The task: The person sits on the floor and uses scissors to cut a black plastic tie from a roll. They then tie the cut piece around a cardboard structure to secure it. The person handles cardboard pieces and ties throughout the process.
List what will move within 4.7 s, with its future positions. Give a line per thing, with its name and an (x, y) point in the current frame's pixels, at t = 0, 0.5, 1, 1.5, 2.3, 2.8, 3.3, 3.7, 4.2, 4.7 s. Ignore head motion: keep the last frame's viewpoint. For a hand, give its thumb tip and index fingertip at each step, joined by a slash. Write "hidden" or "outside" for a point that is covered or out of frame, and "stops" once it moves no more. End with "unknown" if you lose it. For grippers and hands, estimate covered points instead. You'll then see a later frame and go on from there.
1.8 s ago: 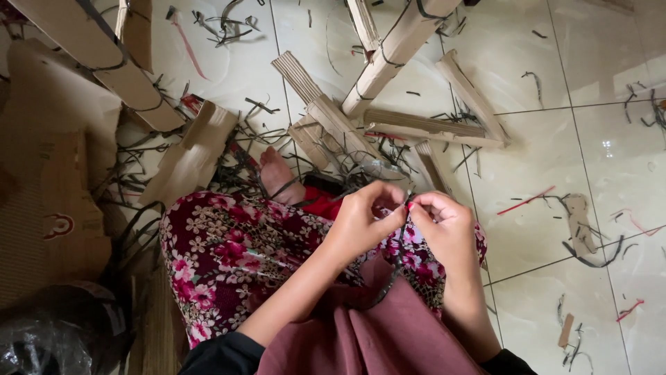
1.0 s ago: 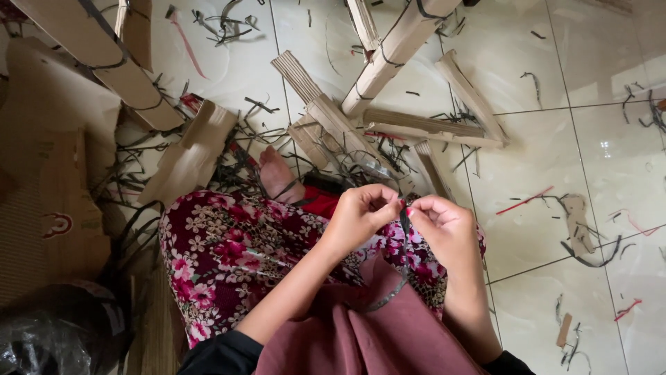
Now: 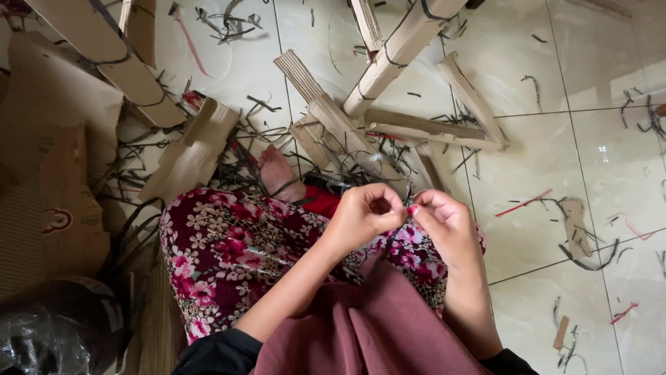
black plastic tie: (408, 207) (407, 207) (406, 209) (406, 212) (406, 215) (405, 210) (397, 206) (371, 207) (372, 201) (374, 189)
left hand: (405, 217)/(401, 209) (403, 213)/(403, 208) (405, 222)/(407, 211) (404, 220)/(403, 211) (403, 214)/(401, 215) (396, 211)/(395, 214) (389, 238)/(386, 212) (329, 158)/(338, 175) (364, 212)/(360, 218) (353, 173)/(375, 161)
right hand: (414, 209)/(411, 208) (408, 210)/(411, 210) (409, 215)/(412, 214) (405, 220)/(412, 222) (410, 218)/(412, 216) (416, 211)/(414, 210) (451, 181)/(444, 179) (395, 235)/(397, 246) (400, 219)/(400, 222) (435, 177)/(412, 189)

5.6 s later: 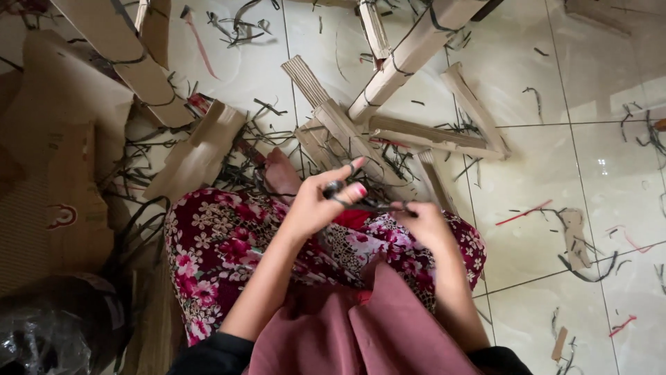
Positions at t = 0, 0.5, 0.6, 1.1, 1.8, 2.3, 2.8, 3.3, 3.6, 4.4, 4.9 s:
black plastic tie: (364, 204) (379, 200) (379, 203) (354, 203) (394, 204) (363, 192) (373, 185) (368, 180) (346, 190) (363, 183) (378, 195)
left hand: (370, 193)/(365, 159) (349, 211)/(358, 206) (357, 202)/(366, 198) (325, 153)/(326, 166) (377, 223)/(374, 207) (347, 196)/(342, 197) (320, 162)/(314, 171) (335, 190)/(334, 176) (300, 158)/(291, 162) (300, 154)/(315, 153) (331, 212)/(319, 195)
right hand: (393, 216)/(393, 215) (434, 184)/(432, 201) (417, 195)/(411, 206) (387, 242)/(390, 243) (464, 181)/(452, 188) (462, 161)/(442, 170) (467, 183)/(461, 190) (412, 176)/(408, 183) (392, 203)/(386, 204) (413, 191)/(423, 214) (474, 164)/(462, 175)

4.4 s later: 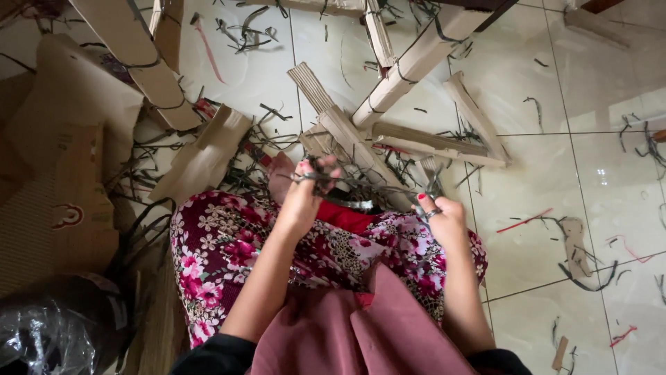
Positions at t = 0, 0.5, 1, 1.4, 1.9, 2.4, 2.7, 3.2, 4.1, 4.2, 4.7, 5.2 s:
black plastic tie: (364, 187) (379, 200) (349, 187) (379, 222) (335, 202) (339, 191) (327, 189) (346, 189) (386, 186) (385, 185) (385, 203) (398, 195)
left hand: (303, 158)/(318, 157) (333, 216)/(321, 199) (276, 163)/(278, 167) (321, 265)/(319, 266) (295, 166)/(295, 168) (273, 156)/(274, 154) (247, 158)/(244, 152) (329, 179)/(323, 165) (379, 210)/(372, 175) (358, 180)/(369, 173) (345, 184)/(346, 205) (391, 203)/(392, 192)
right hand: (413, 196)/(423, 218) (473, 169)/(461, 180) (419, 193)/(422, 193) (482, 162)/(480, 166) (371, 235)/(383, 239) (424, 172)/(417, 190) (436, 190)/(438, 200) (415, 177)/(404, 151) (411, 190)/(406, 189) (415, 191)/(412, 184) (422, 187)/(423, 185) (391, 210)/(399, 202)

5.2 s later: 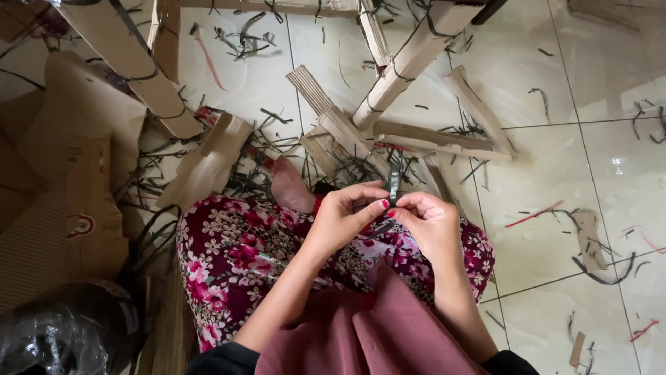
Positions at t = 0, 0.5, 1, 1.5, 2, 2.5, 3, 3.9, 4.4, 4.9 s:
black plastic tie: (393, 195) (394, 196) (394, 198) (397, 200) (393, 201) (372, 181) (384, 201) (365, 211) (381, 216) (376, 219)
left hand: (386, 204)/(387, 192) (388, 209)/(385, 200) (386, 205)/(384, 200) (392, 207)/(386, 205) (378, 205)/(379, 197) (321, 168)/(320, 168) (349, 198)/(358, 208) (315, 178)/(322, 192) (344, 226)/(352, 226) (359, 264)/(348, 249)
right hand: (388, 210)/(396, 202) (398, 207)/(398, 201) (399, 209)/(398, 203) (400, 211)/(398, 212) (414, 214)/(408, 213) (400, 231)/(402, 200) (450, 180)/(454, 204) (394, 233)/(393, 211) (453, 184)/(449, 189) (420, 193)/(413, 203)

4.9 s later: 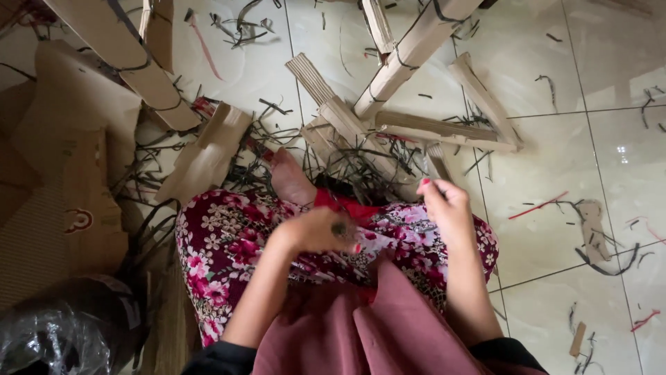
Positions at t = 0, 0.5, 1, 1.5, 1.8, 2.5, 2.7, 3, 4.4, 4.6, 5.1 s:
black plastic tie: (380, 208) (371, 229) (396, 195) (375, 207) (376, 192) (367, 195) (353, 214) (384, 190) (369, 161) (379, 165) (447, 167)
long folded corrugated cardboard strip: (347, 123) (347, 123) (347, 123) (347, 123) (347, 123) (347, 123) (347, 123) (347, 123) (347, 123) (362, 134) (395, 163)
left hand: (362, 254)/(352, 239) (336, 214)/(341, 219) (369, 229)/(369, 226) (357, 233)/(343, 226) (331, 176)/(337, 188) (326, 176)/(334, 174) (313, 155)/(313, 171) (319, 182)/(314, 184) (322, 194)/(328, 181) (339, 196)/(344, 178) (362, 208)/(374, 195)
right hand: (425, 182)/(418, 192) (403, 272)/(404, 268) (469, 165)/(454, 188) (412, 187)/(404, 181) (446, 178)/(411, 185) (421, 176)/(422, 199) (388, 229)/(398, 232) (468, 166)/(457, 183) (331, 200)/(329, 188) (365, 173)/(360, 160) (441, 156)/(458, 137)

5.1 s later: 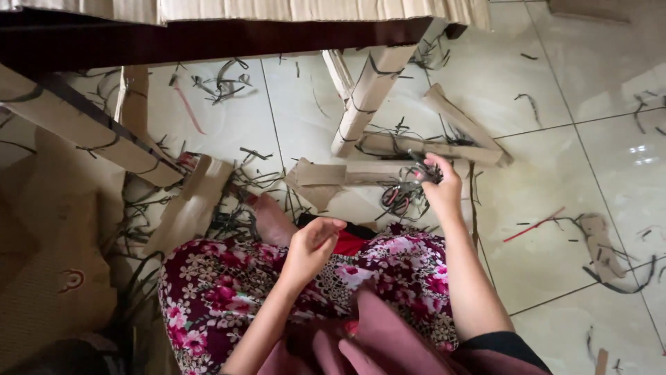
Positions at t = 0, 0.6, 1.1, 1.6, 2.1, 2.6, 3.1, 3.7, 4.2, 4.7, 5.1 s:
black plastic tie: (410, 185) (460, 186) (446, 216) outside (195, 345) (369, 166) outside outside outside outside outside
left hand: (335, 237)/(344, 223) (350, 250)/(358, 233) (289, 272)/(292, 256) (262, 293)/(260, 264) (156, 251)/(195, 253) (224, 221)/(209, 158) (235, 34)/(240, 44) outside outside outside outside
right hand: (417, 177)/(428, 157) (547, 143)/(537, 133) (497, 128)/(502, 105) (368, 197)/(343, 181) (415, 197)/(398, 179) (408, 119)/(403, 120) (538, 72)/(540, 81) outside (251, 1)/outside outside outside

